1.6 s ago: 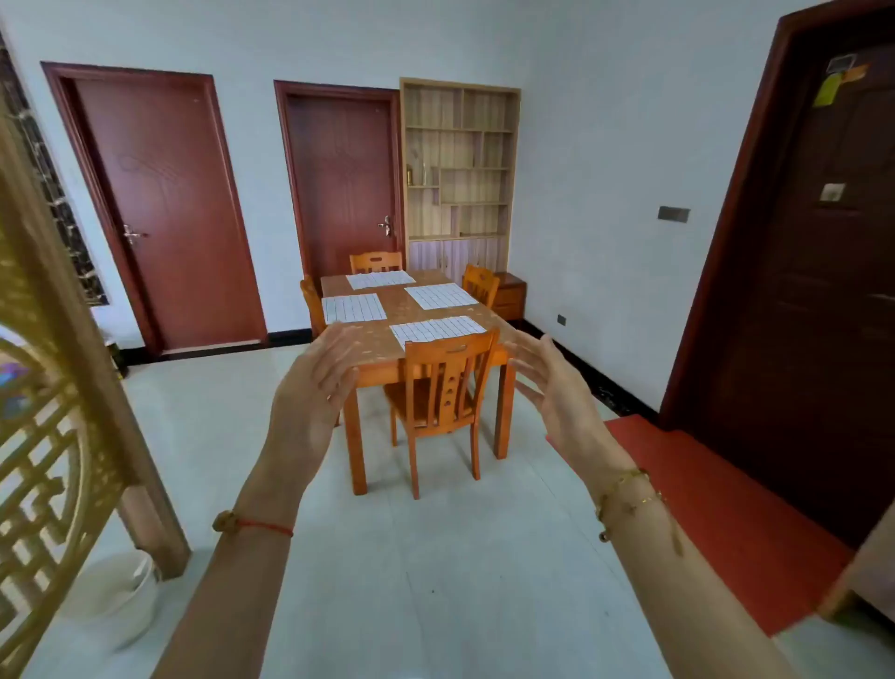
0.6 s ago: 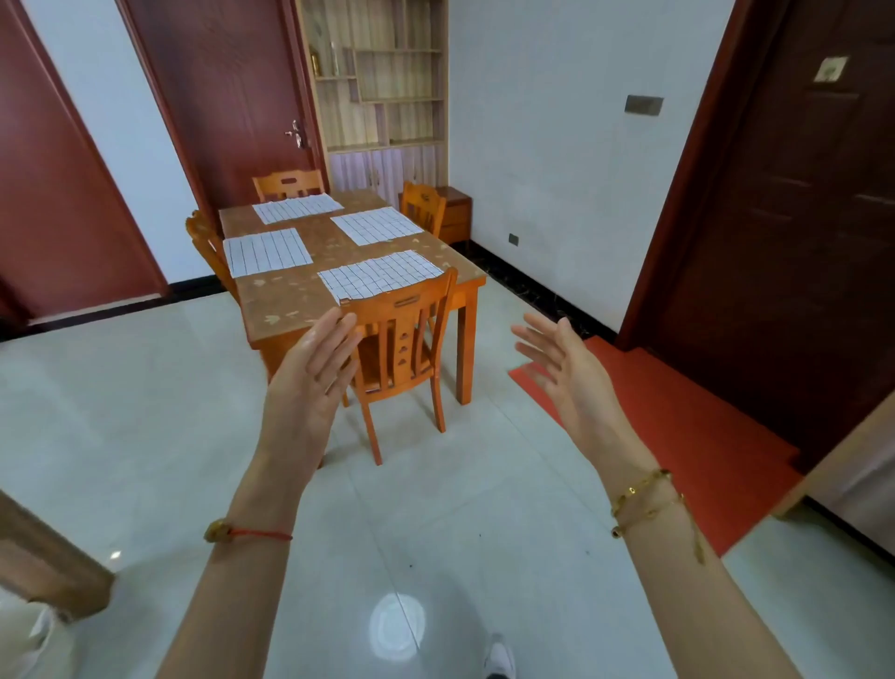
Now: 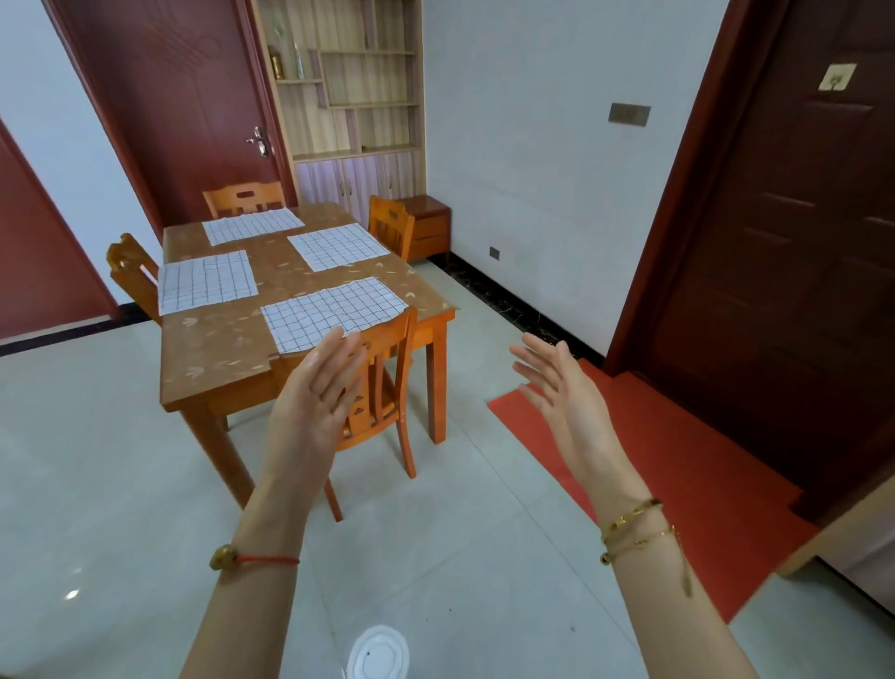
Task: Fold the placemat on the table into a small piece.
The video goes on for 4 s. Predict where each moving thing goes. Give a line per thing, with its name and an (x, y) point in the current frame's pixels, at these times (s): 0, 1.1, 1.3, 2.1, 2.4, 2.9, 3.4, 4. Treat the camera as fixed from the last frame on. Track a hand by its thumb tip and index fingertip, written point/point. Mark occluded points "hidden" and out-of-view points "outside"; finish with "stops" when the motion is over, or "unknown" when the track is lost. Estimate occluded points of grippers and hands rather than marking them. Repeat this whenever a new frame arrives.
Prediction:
left hand: (318, 345)/(345, 325) (440, 213)/(450, 210) (446, 209)/(456, 209) (486, 177)/(488, 176) (483, 175)/(484, 174) (466, 157)/(468, 157) (438, 154)/(438, 154) (407, 144)/(403, 143)
right hand: (558, 343)/(522, 337) (550, 224)/(533, 226) (550, 219)/(534, 222) (559, 179)/(545, 184) (550, 177)/(537, 182) (521, 156)/(511, 162) (486, 151)/(476, 155) (435, 138)/(427, 144)

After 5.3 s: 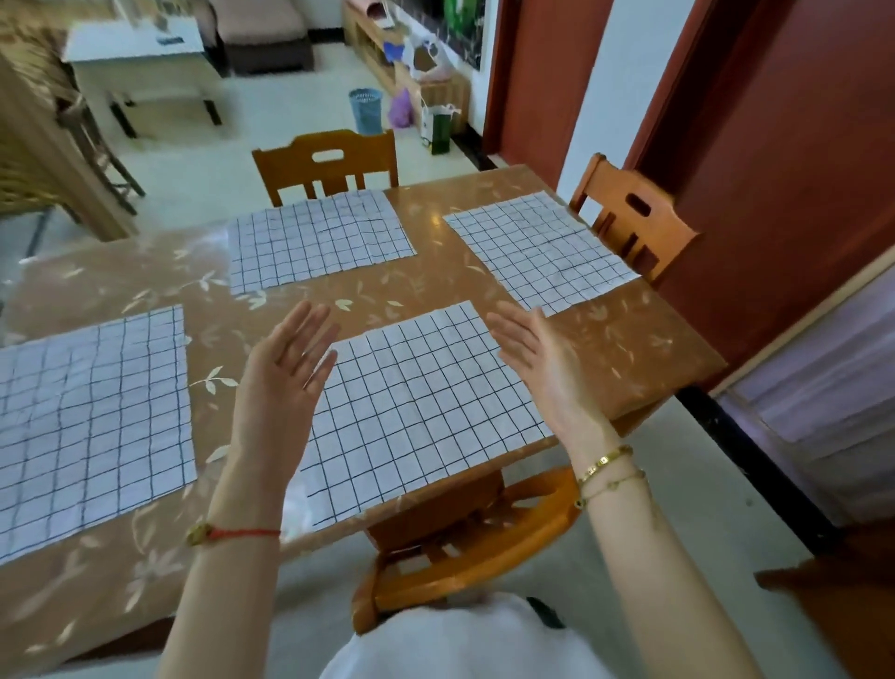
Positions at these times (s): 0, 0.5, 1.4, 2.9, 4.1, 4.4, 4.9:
white grid-patterned cloth placemat: (413, 406) (413, 406) (413, 406) (414, 416) (424, 404) (403, 399) (358, 342)
left hand: (282, 330)/(310, 305) (238, 343)/(258, 320) (260, 374)/(260, 360) (322, 500)/(300, 497) (314, 477)/(316, 478) (264, 439)/(263, 447) (203, 278)/(198, 292)
right hand: (532, 308)/(496, 307) (477, 281)/(443, 289) (450, 279)/(429, 289) (291, 373)/(282, 355) (340, 326)/(341, 320) (361, 291)/(367, 296) (417, 199)/(419, 202)

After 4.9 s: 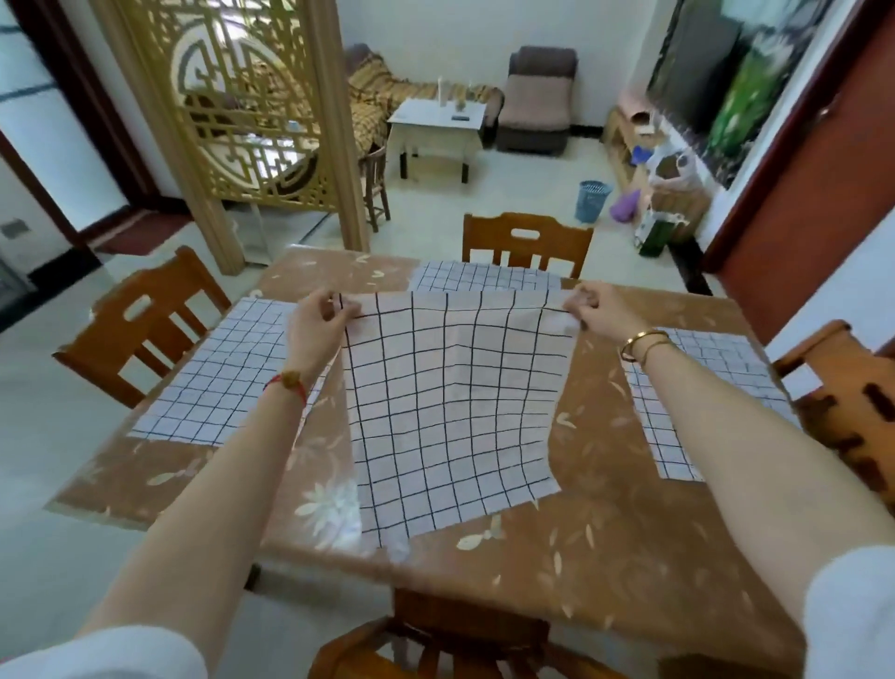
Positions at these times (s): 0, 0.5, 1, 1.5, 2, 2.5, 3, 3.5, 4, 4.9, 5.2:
white grid-patterned cloth placemat: (453, 409) (484, 388) (492, 435) (485, 463) (487, 450) (481, 477) (481, 486) (481, 486) (482, 486) (479, 489) (484, 511)
left hand: (357, 307)/(347, 317) (385, 255)/(384, 248) (405, 287)/(398, 293) (411, 333)/(404, 336) (400, 377)/(400, 377) (390, 463)/(398, 459) (381, 502)/(397, 489) (386, 515)/(372, 500) (390, 519)/(384, 520) (399, 525)/(394, 532) (402, 539)/(382, 545)
right hand: (568, 305)/(567, 309) (637, 278)/(637, 286) (635, 315)/(644, 320) (605, 360)/(612, 364) (594, 396)/(601, 401) (606, 484)/(588, 481) (586, 526)/(570, 520) (582, 529)/(586, 527) (582, 546)/(581, 559) (578, 556)/(582, 560) (580, 577)/(589, 584)

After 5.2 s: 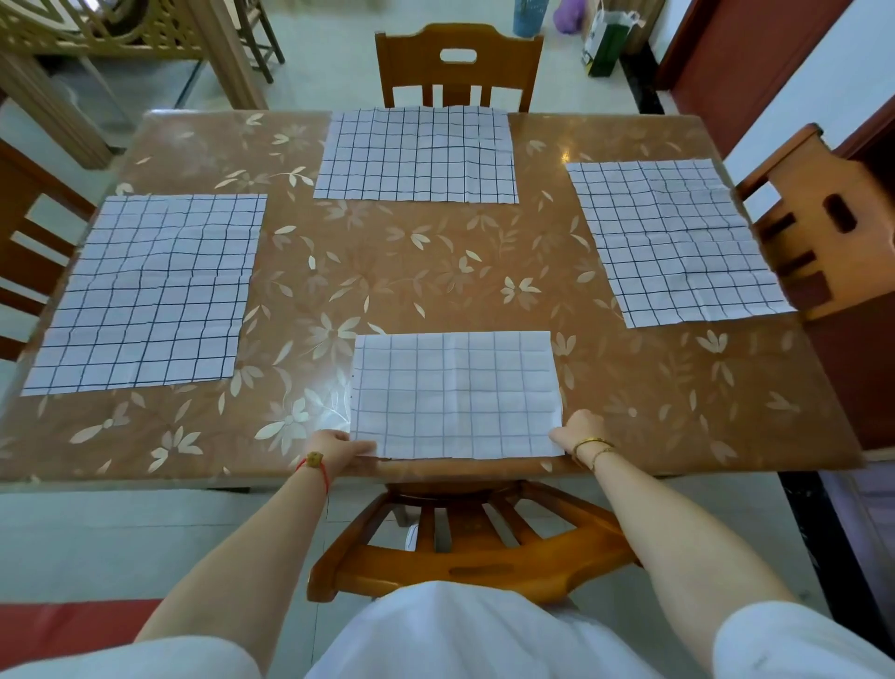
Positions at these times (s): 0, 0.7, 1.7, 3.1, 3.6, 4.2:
left hand: (377, 442)/(357, 452) (362, 377)/(362, 357) (374, 381)/(372, 343) (369, 397)/(355, 396) (370, 387)/(365, 369) (412, 381)/(411, 338)
right hand: (556, 436)/(565, 441) (472, 365)/(470, 361) (440, 360)/(438, 335) (458, 400)/(461, 350) (451, 410)/(454, 351) (417, 418)/(419, 361)

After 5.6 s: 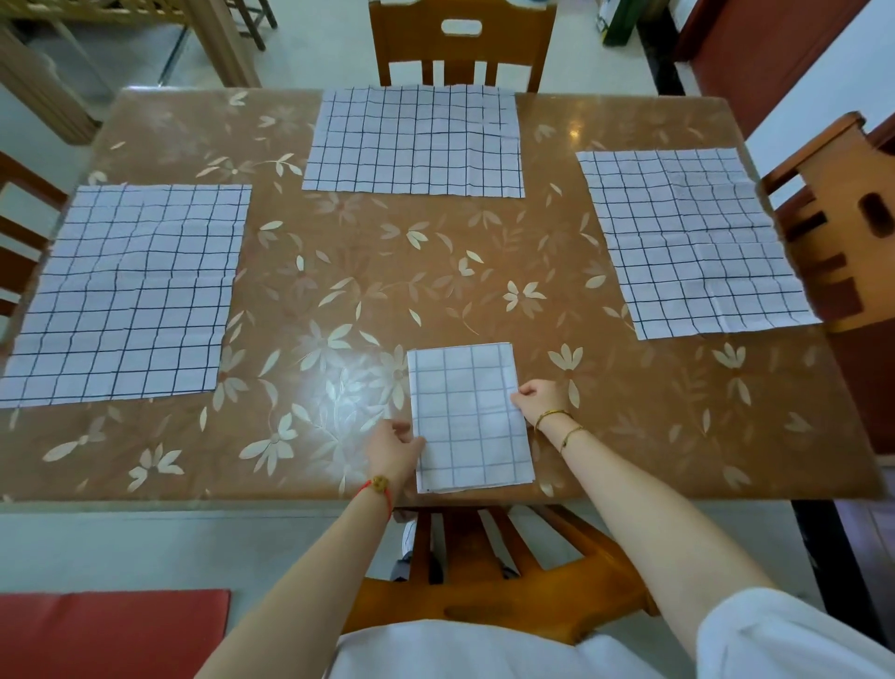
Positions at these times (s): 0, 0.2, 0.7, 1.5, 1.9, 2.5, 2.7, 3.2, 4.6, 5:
white grid-patterned cloth placemat: (468, 416) (469, 416) (452, 425) stops
left hand: (418, 442)/(405, 427) (419, 443)/(411, 430) (398, 434)/(389, 427) (395, 398)/(400, 351) (388, 400)/(398, 353) (397, 412)/(397, 365) (396, 453)/(398, 401) (375, 529)/(400, 483) (395, 428)/(394, 415) (397, 427)/(392, 423)
right hand: (518, 398)/(521, 405) (516, 400)/(518, 408) (505, 405)/(507, 409) (419, 390)/(417, 355) (495, 380)/(504, 350) (441, 399)/(430, 358) (441, 399)/(430, 359) (437, 400)/(434, 362) (477, 425)/(458, 421) (517, 396)/(510, 401)

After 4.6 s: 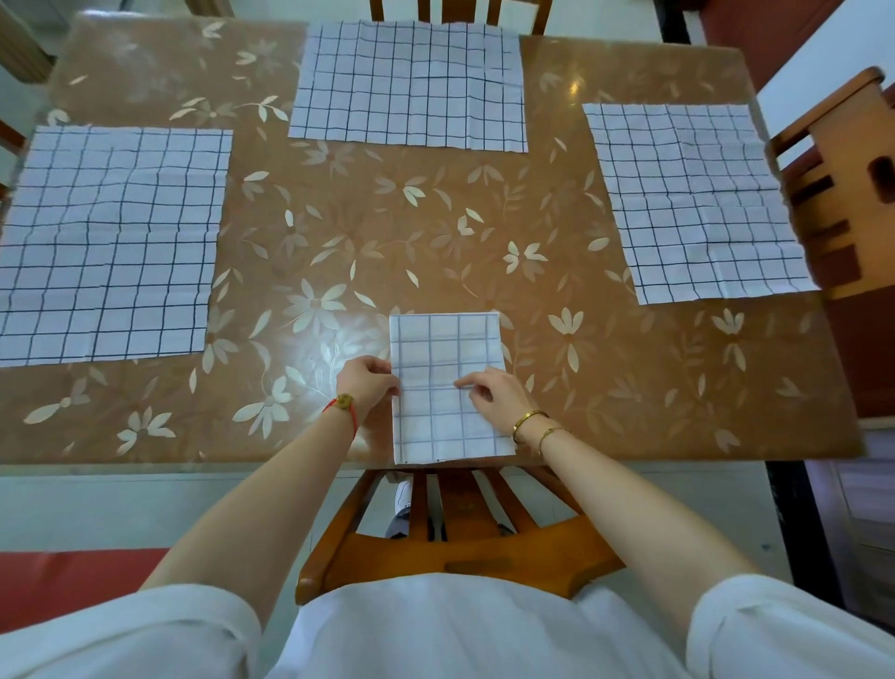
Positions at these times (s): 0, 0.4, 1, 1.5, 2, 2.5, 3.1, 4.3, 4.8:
white grid-patterned cloth placemat: (449, 386) (449, 389) (455, 418) (453, 422) (446, 422) stops
left hand: (393, 391)/(392, 379) (396, 391)/(391, 386) (384, 397)/(395, 389) (389, 399)/(397, 379) (381, 404)/(390, 374) (382, 404)/(395, 381) (388, 433)/(389, 387) (369, 440)/(387, 390) (369, 485)/(394, 447)
right hand: (476, 389)/(458, 384) (517, 360)/(510, 365) (498, 381)/(502, 384) (498, 398)/(509, 380) (499, 397)/(502, 387) (501, 397)/(503, 382) (408, 422)/(404, 387) (415, 417)/(409, 387) (418, 419)/(409, 387)

